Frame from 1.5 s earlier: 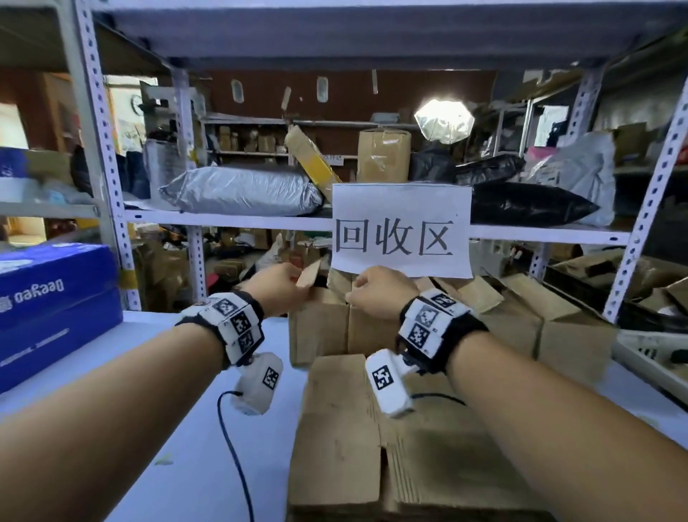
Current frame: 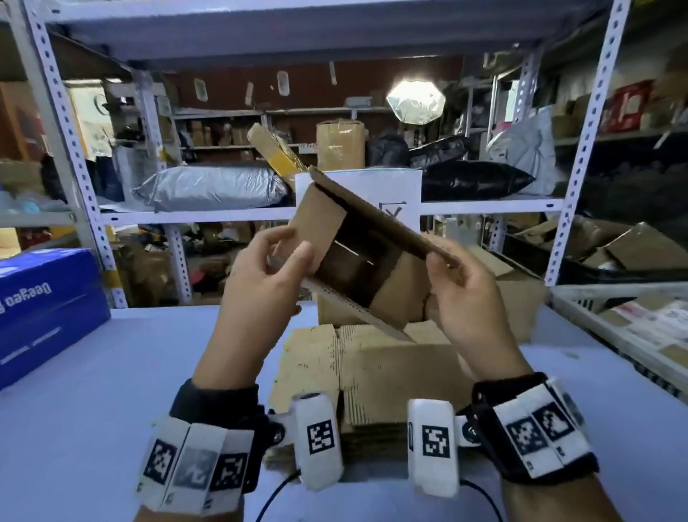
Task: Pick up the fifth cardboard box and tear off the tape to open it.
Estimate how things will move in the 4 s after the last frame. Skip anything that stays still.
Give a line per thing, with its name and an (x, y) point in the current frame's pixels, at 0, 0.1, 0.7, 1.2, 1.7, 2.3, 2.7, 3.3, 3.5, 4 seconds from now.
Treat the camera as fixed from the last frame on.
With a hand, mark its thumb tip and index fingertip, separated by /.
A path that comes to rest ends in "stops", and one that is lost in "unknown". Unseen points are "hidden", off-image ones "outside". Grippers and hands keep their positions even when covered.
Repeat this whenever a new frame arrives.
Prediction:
small brown cardboard box: (363, 256) (379, 269) (370, 288) (409, 302) (384, 289) (386, 283) (383, 280) (406, 250) (412, 241) (378, 272)
strip of clear packing tape: hidden hidden hidden hidden hidden hidden hidden (431, 193) (416, 209) (452, 276)
left hand: (307, 239)/(298, 225) (320, 270)/(303, 250) (347, 290)/(325, 264) (357, 313)/(354, 252) (313, 311)/(329, 253) (328, 290)/(325, 250) (325, 306)/(314, 246) (314, 274)/(289, 252) (324, 273)/(344, 285) (330, 290)/(310, 271)
right hand: (430, 251)/(417, 238) (444, 256)/(435, 241) (413, 289)/(442, 238) (418, 302)/(490, 248) (459, 283)/(454, 242) (475, 267)/(456, 239) (462, 291)/(458, 251) (446, 318)/(467, 285) (448, 319)/(462, 284) (486, 300)/(477, 280)

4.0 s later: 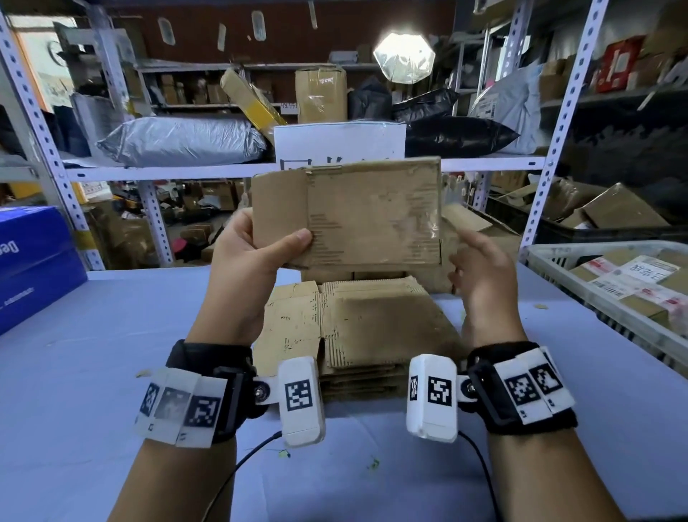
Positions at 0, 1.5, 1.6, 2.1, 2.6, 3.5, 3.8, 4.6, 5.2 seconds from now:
small brown cardboard box: (355, 215) (375, 260) (374, 260) (378, 258) (385, 262) (383, 263) (375, 261) (360, 257) (360, 236)
strip of clear packing tape: (428, 219) (436, 252) (435, 250) (436, 250) (445, 252) (448, 252) (445, 245) (452, 260) (460, 237)
left hand: (306, 234)/(287, 216) (349, 288)/(342, 249) (348, 285)/(340, 247) (353, 281)/(345, 239) (364, 284)/(357, 243) (361, 284)/(355, 245) (356, 281)/(348, 244) (325, 274)/(314, 241) (311, 255)/(280, 229)
right hand: (462, 246)/(454, 228) (417, 240)/(445, 249) (427, 241)/(444, 254) (413, 241)/(450, 249) (410, 244)/(452, 252) (439, 243)/(451, 262) (458, 238)/(442, 265) (470, 241)/(448, 267) (494, 233)/(470, 244)

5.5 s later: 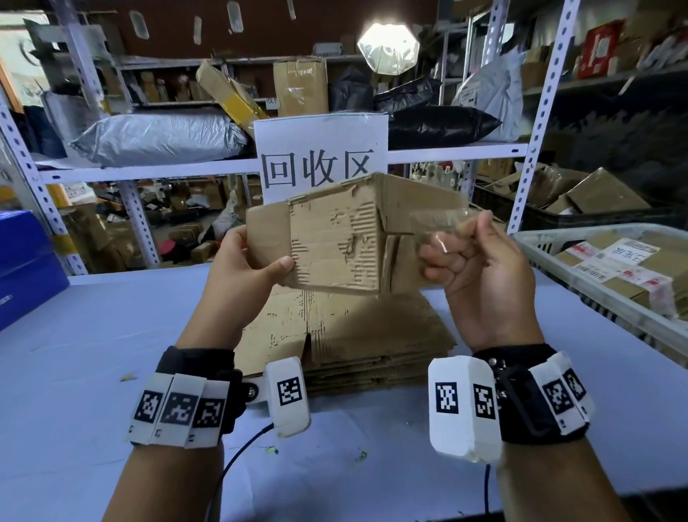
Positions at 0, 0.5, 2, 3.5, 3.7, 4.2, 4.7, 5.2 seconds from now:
small brown cardboard box: (353, 235) (360, 241) (365, 245) (366, 246) (366, 246) (367, 249) (368, 259) (367, 258)
strip of clear packing tape: (441, 223) (417, 227) (402, 242) (429, 237) (422, 238) (425, 241) (415, 253) (423, 243)
left hand: (287, 253)/(261, 227) (372, 287)/(336, 169) (366, 299)/(344, 193) (356, 296)/(329, 198) (355, 298)/(330, 198) (353, 302)/(327, 206) (357, 318)/(335, 226) (356, 315)/(333, 223)
right hand: (482, 211)/(456, 229) (445, 206)/(414, 224) (387, 242)/(392, 225) (443, 223)/(425, 216) (433, 228)/(423, 215) (427, 229)/(452, 228) (438, 226)/(423, 254) (418, 238)/(430, 255)

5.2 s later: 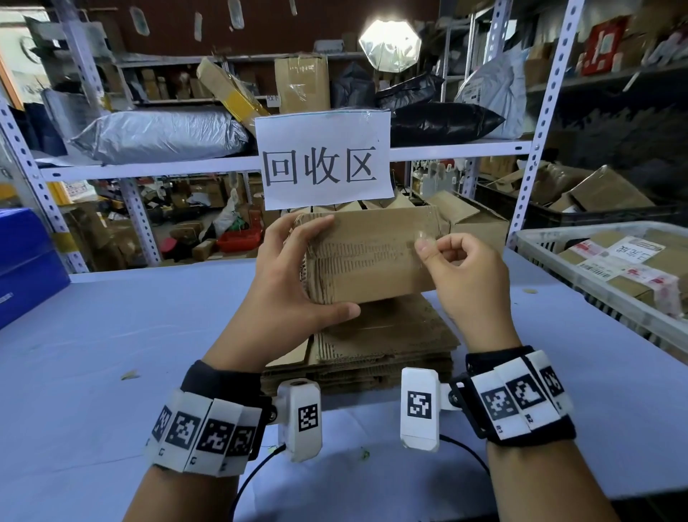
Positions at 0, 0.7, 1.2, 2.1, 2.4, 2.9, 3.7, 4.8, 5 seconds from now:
small brown cardboard box: (369, 256) (372, 254) (368, 258) (373, 257) (370, 253) (361, 250) (335, 249) (330, 242) (326, 243)
strip of clear packing tape: (426, 241) (436, 248) (439, 246) (450, 253) (452, 247) (441, 250) (418, 264) (419, 246) (432, 239)
left hand: (357, 314)/(334, 221) (355, 316)/(334, 223) (355, 318)/(331, 226) (350, 318)/(332, 228) (347, 312)/(331, 225) (348, 306)/(338, 209) (380, 299)/(374, 194) (365, 292)/(361, 186) (366, 294)/(361, 187)
right hand: (420, 236)/(432, 253) (443, 239)/(447, 251) (434, 239)/(446, 252) (462, 245)/(442, 254) (481, 223)/(446, 257) (438, 238)/(420, 252) (434, 229)/(411, 258) (435, 236)/(418, 244) (432, 236)/(438, 238)

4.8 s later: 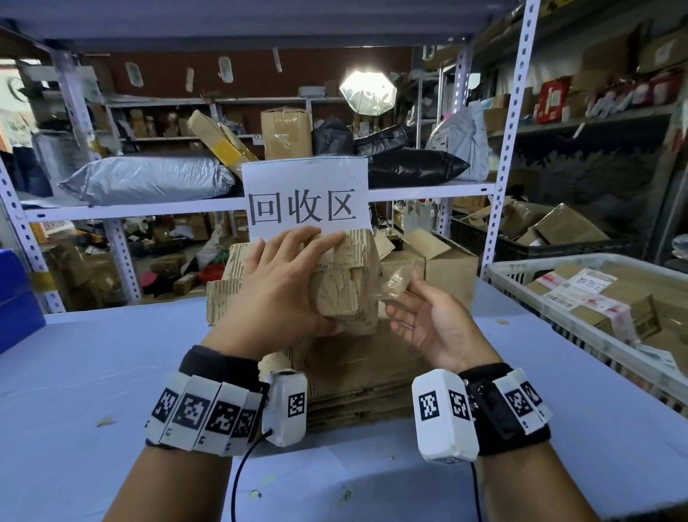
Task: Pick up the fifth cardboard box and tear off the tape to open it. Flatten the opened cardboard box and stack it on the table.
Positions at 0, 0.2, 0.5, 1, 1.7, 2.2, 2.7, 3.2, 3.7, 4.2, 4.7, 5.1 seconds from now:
small brown cardboard box: (312, 283) (308, 284) (306, 285) (281, 266) (277, 282) (295, 256) (287, 270) (273, 235) (307, 192) (312, 224) (313, 263) (322, 331)
strip of clear packing tape: (394, 284) (406, 276) (441, 309) hidden hidden hidden hidden hidden hidden hidden hidden hidden
left hand: (344, 329)/(339, 232) (345, 331)/(339, 233) (348, 333)/(340, 236) (304, 303)/(277, 209) (229, 251)/(202, 221) (247, 290)/(228, 208) (231, 234)/(222, 224) (207, 257)/(196, 209) (223, 183)/(234, 159) (268, 245)/(267, 226) (241, 269)/(234, 250) (257, 341)/(259, 318)
right hand: (409, 274)/(393, 282) (407, 273)/(413, 275) (439, 316)/(446, 316) (420, 286)/(408, 279) (320, 327)/(339, 229) (352, 251)/(379, 199) (318, 325)/(358, 212) (302, 299)/(342, 207) (373, 196)/(358, 177) (400, 224)/(369, 217) (395, 264)/(380, 261) (399, 333)/(394, 333)

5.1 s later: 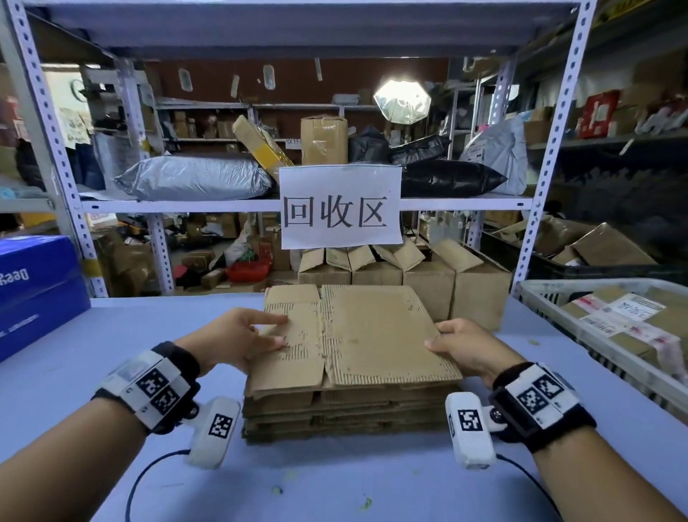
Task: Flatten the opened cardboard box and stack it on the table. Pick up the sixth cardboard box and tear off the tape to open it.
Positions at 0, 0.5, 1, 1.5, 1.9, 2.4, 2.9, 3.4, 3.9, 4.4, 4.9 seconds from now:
small brown cardboard box: (349, 337) (349, 357) (347, 362) (347, 362) (347, 362) (347, 362) (347, 362) (350, 367) (352, 358) (345, 348) (345, 348)
small brown cardboard box: (325, 269) (325, 269) (325, 269) (320, 273) (310, 260) (300, 229) (347, 261) (389, 230) (381, 224) (382, 243) (371, 253)
left hand: (285, 341)/(288, 319) (286, 367)/(282, 334) (297, 269)/(294, 270) (319, 266)/(308, 268) (286, 240)/(287, 245) (277, 180)/(278, 192) (317, 260)/(344, 252) (351, 437)/(357, 367) (323, 405)/(373, 364) (287, 250)/(297, 251) (328, 251)/(337, 233)
right hand: (426, 345)/(420, 344) (420, 361)/(428, 365) (360, 257)/(362, 254) (331, 267)/(348, 266) (346, 234)/(352, 243) (346, 205)/(340, 208) (374, 252)/(375, 242) (434, 240)/(417, 252) (430, 239)/(416, 249) (430, 229)/(424, 230) (393, 246)/(416, 224)

